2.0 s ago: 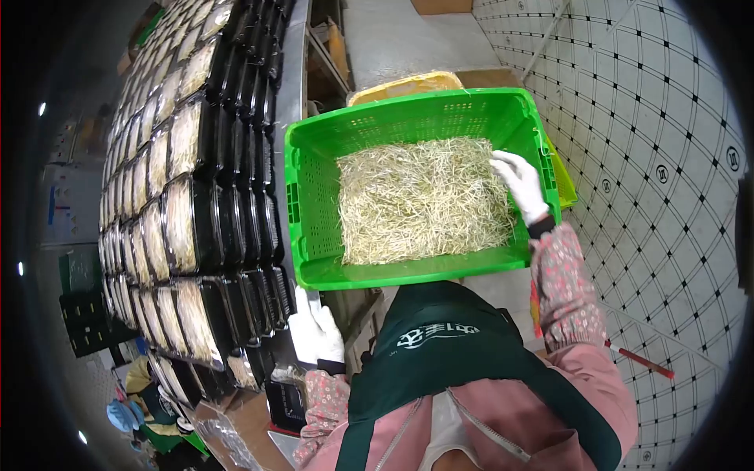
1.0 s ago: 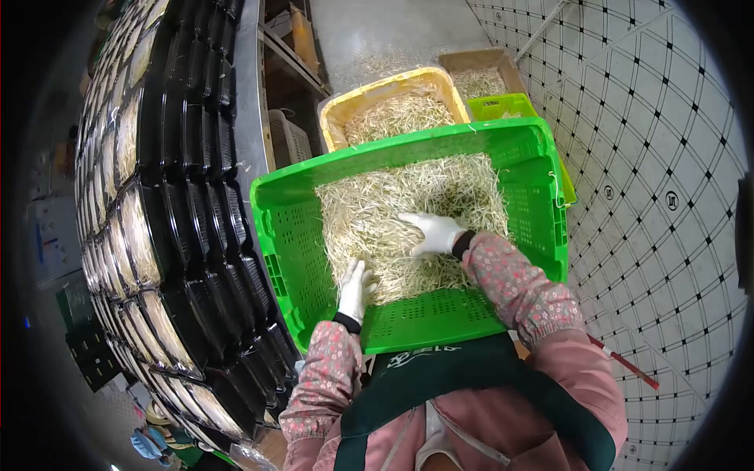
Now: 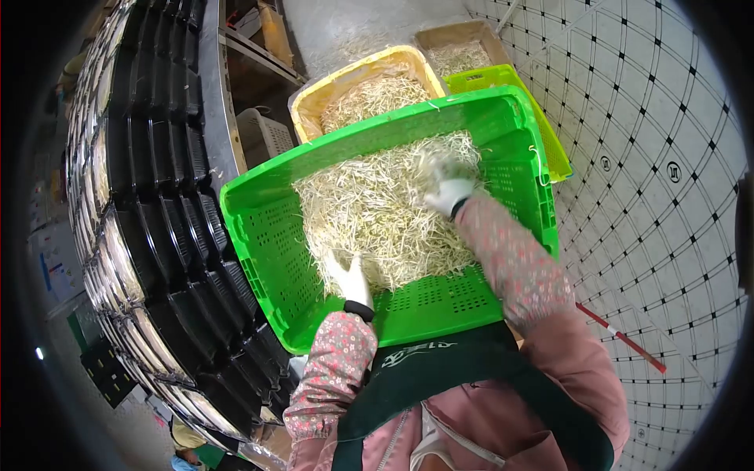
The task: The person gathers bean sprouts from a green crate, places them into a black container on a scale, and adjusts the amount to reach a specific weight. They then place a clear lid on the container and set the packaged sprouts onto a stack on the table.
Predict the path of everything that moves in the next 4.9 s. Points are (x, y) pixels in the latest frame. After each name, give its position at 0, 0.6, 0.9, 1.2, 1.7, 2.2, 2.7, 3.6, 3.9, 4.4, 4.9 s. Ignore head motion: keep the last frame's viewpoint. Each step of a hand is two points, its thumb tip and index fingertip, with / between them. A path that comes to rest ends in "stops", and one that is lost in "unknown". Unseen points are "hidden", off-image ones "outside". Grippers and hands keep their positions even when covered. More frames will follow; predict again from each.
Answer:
bunch of bean sprouts: hidden hidden (427, 202) (416, 208) (369, 246) (382, 216) (355, 262) (363, 257) (373, 250) (362, 236) (359, 236)
left hand: (357, 255)/(330, 247) (418, 226)/(415, 233) (400, 209)/(426, 198) (395, 212)/(403, 217) (317, 276)/(314, 278) (338, 260)/(349, 257) (337, 269)/(341, 255) (337, 266)/(333, 254) (372, 265)/(368, 257) (322, 241)/(312, 225) (303, 234)/(309, 231)
right hand: (429, 195)/(435, 164) (438, 180)/(449, 162) (432, 210)/(442, 187) (436, 219)/(438, 191) (414, 210)/(401, 172) (390, 232)/(380, 187) (355, 271)/(346, 240) (435, 213)/(436, 188) (374, 262)/(392, 233) (380, 188)/(391, 149) (368, 195)/(388, 169)

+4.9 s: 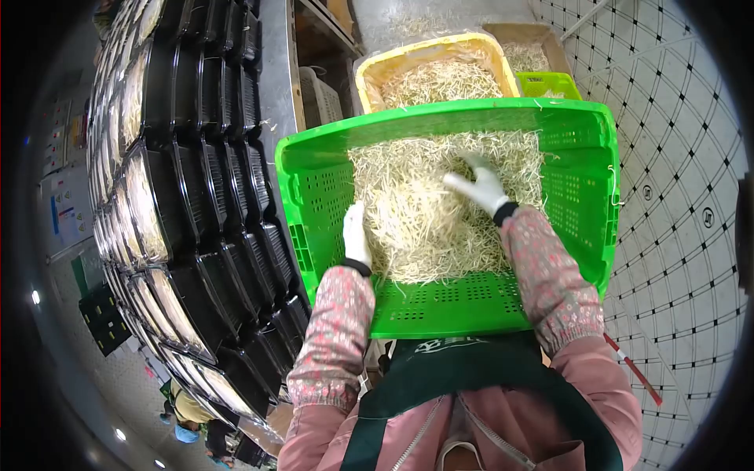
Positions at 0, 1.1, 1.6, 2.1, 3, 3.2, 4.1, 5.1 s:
bunch of bean sprouts: (412, 218) (432, 265) (434, 244) (439, 224) (414, 233) (412, 230) (428, 210) (340, 345)
black plastic tray: hidden hidden hidden hidden hidden hidden (291, 435) (319, 440)
left hand: (359, 206)/(363, 204) (427, 296)/(418, 251) (424, 286)/(419, 227) (412, 263)/(405, 234) (394, 233)/(405, 236) (396, 234)/(407, 231) (349, 371)/(356, 349) (325, 427)/(317, 433)
right hand: (445, 178)/(463, 154) (455, 291)/(442, 242) (466, 274)/(447, 222) (479, 222)/(471, 195) (423, 266)/(429, 202) (421, 270)/(417, 218) (424, 245)/(425, 201) (357, 380)/(325, 363)

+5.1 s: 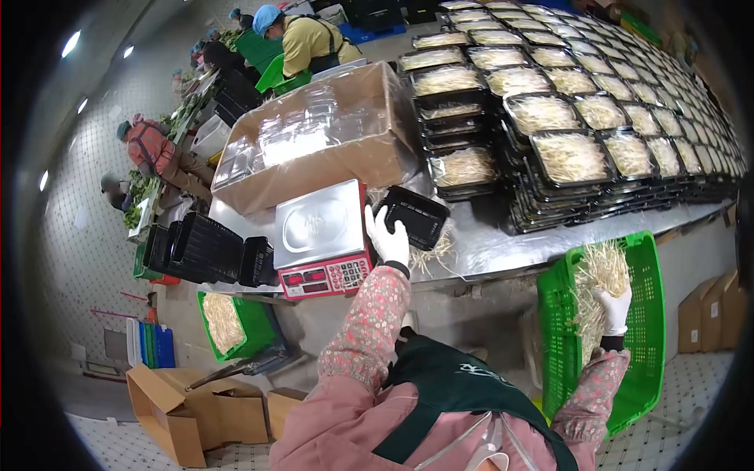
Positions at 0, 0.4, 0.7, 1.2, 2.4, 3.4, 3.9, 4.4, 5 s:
bunch of bean sprouts: (604, 277) (496, 232) (365, 202) (301, 219) (321, 214) (294, 218) (301, 214) (316, 213) (301, 212)
black plastic tray: (415, 218) (401, 216) (309, 165) (287, 213) (302, 212) (292, 214) (292, 212) (303, 212) (297, 214)
left hand: (398, 223)/(385, 209) (382, 206)/(378, 194) (310, 175)/(297, 143) (287, 205)/(285, 194) (316, 216)/(312, 197) (302, 234)/(279, 201) (300, 238)/(280, 205) (317, 226)/(310, 201) (307, 232)/(294, 201)
right hand: (597, 292)/(610, 268) (491, 245)/(504, 216) (372, 207)/(387, 171) (307, 231)/(294, 204) (336, 209)/(339, 205) (302, 217)/(301, 200) (317, 183)/(316, 171) (304, 188)/(312, 174) (305, 201)/(302, 191)

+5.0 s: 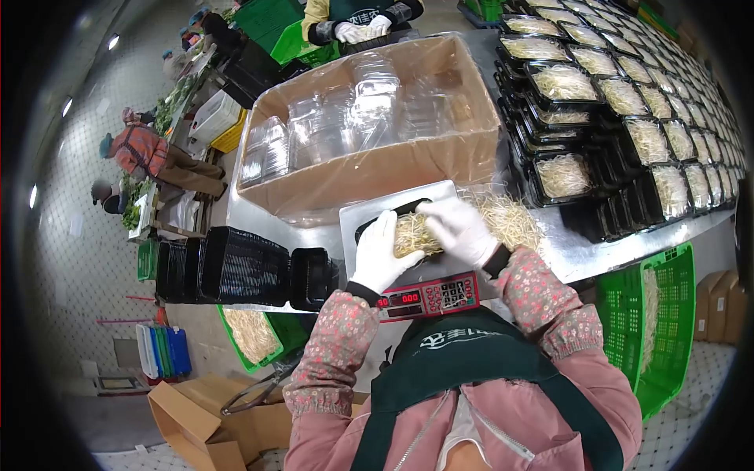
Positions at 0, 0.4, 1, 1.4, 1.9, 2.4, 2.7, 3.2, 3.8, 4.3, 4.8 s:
bunch of bean sprouts: (412, 233) (413, 227) (420, 226) (403, 233) (399, 240) (411, 233) (400, 238) (400, 238) (410, 234) (412, 224) (395, 247)
black plastic tray: (401, 233) (401, 229) (409, 228) (403, 232) (400, 240) (403, 234) (399, 237) (399, 237) (405, 234) (405, 224) (382, 249)
left hand: (413, 255)/(391, 214) (418, 254)/(401, 217) (422, 246)/(403, 206) (320, 243)/(327, 225) (381, 238)/(363, 211) (393, 245)/(385, 218) (345, 253)/(334, 229) (367, 274)/(348, 236) (408, 273)/(387, 225) (416, 230)/(416, 209) (403, 266)/(389, 231)
right hand: (431, 223)/(424, 209) (429, 255)/(424, 241) (501, 214)/(507, 205) (497, 186)/(495, 179) (409, 231)/(400, 214) (472, 196)/(470, 190) (504, 205)/(504, 200) (501, 195)/(500, 189) (499, 220)/(499, 211) (413, 240)/(416, 212) (432, 235)/(426, 209)

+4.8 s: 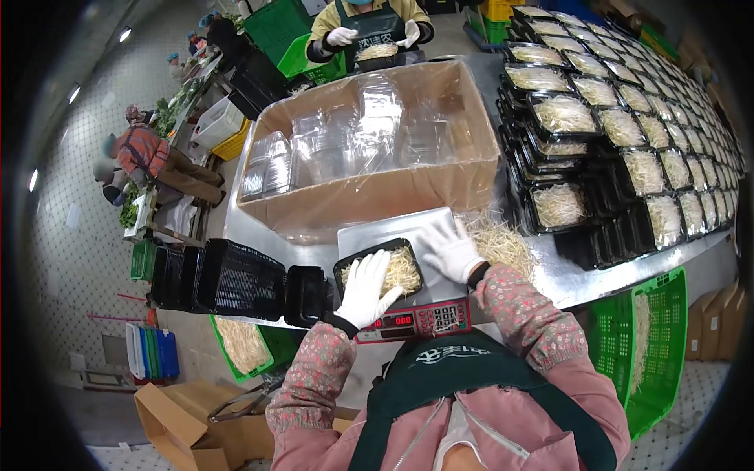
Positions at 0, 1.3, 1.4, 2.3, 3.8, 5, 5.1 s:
bunch of bean sprouts: (391, 272) (395, 266) (395, 266) (404, 260) (572, 195) stops
black plastic tray: (379, 273) (395, 265) (395, 265) (405, 260) (571, 199) stops
clear plastic lid: hidden (404, 200) (400, 258) (405, 254) (573, 194) stops
black plastic tray: (305, 296) (305, 296) (305, 296) (305, 296) (305, 292) (524, 252) (529, 255)
left hand: (398, 290)/(387, 255) (323, 299)/(312, 274) (359, 291)/(345, 271) (364, 272)/(360, 267) (319, 303)/(305, 296) (495, 275)/(508, 269) (501, 279)/(516, 267)
right hand: (428, 261)/(423, 235) (439, 199)/(431, 174) (434, 248)/(426, 219) (434, 240)/(444, 237) (579, 240)/(569, 242) (561, 341)/(559, 342) (570, 351)/(567, 353)

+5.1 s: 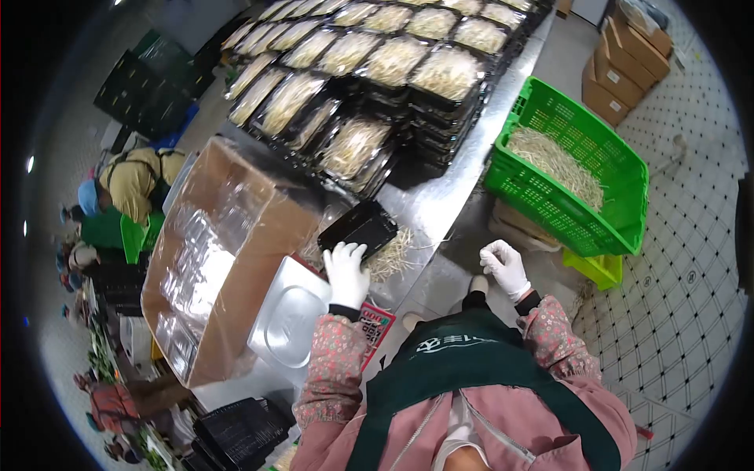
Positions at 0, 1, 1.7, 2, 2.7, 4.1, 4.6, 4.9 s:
black plastic tray: (358, 232) (471, 183) hidden hidden hidden hidden hidden hidden
bunch of bean sprouts: hidden hidden hidden hidden (545, 152) (573, 177) (565, 197) (578, 169)
left hand: (364, 267)/(363, 248) (536, 136)/(534, 136) (523, 157)/(520, 171) (521, 151)/(519, 163) (529, 139)/(529, 148) (573, 171)/(559, 173) (568, 202)/(556, 184) (580, 170)/(569, 160)
right hand: (482, 253)/(483, 256) (602, 165)/(608, 159) (543, 145)/(552, 152) (538, 142)/(545, 149) (555, 152)/(550, 149) (588, 180)/(582, 181) (571, 205)/(570, 196) (583, 175)/(581, 170)

